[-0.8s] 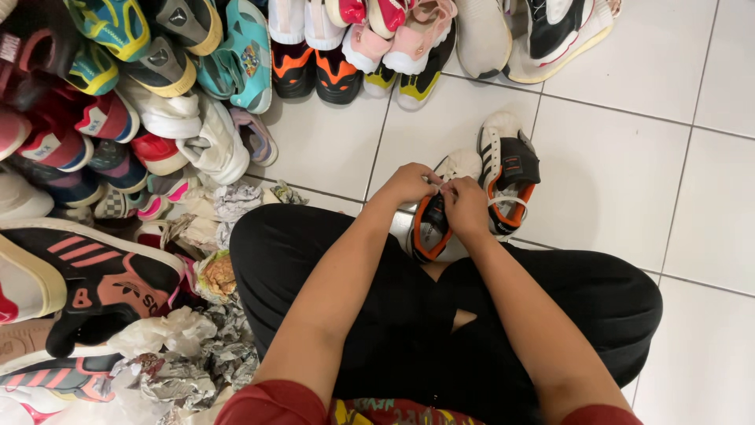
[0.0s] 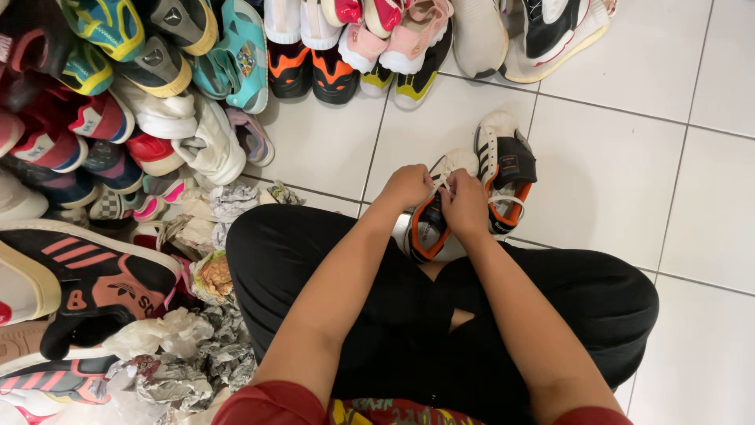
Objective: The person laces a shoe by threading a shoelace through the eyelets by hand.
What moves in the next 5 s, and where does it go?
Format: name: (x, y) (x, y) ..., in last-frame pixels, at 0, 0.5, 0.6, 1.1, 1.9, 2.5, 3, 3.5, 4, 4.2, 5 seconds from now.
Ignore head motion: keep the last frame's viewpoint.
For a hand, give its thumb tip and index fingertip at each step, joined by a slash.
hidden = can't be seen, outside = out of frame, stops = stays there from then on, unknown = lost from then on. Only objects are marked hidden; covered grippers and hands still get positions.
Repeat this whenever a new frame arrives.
white shoelace: (441, 184) (441, 183) (435, 183) (432, 182) (426, 186) (426, 188) (436, 186) (425, 188) (431, 185) stops
left hand: (431, 185)/(427, 187) (423, 186)/(419, 188) (418, 186)/(409, 186) (396, 180)/(401, 167) (382, 183)/(381, 172) (377, 186)/(374, 181) (426, 188)/(422, 187) (380, 194)/(371, 185) (414, 196)/(421, 186) (417, 193)/(421, 187) (420, 189)/(418, 184)
right hand: (441, 190)/(448, 189) (419, 210)/(433, 211) (419, 211)/(432, 212) (418, 210)/(431, 213) (423, 211)/(432, 206) (454, 210)/(459, 204) (453, 194)/(459, 197) (454, 203)/(472, 193) (444, 186)/(441, 187) (440, 185)/(441, 190) (436, 187)/(436, 192)

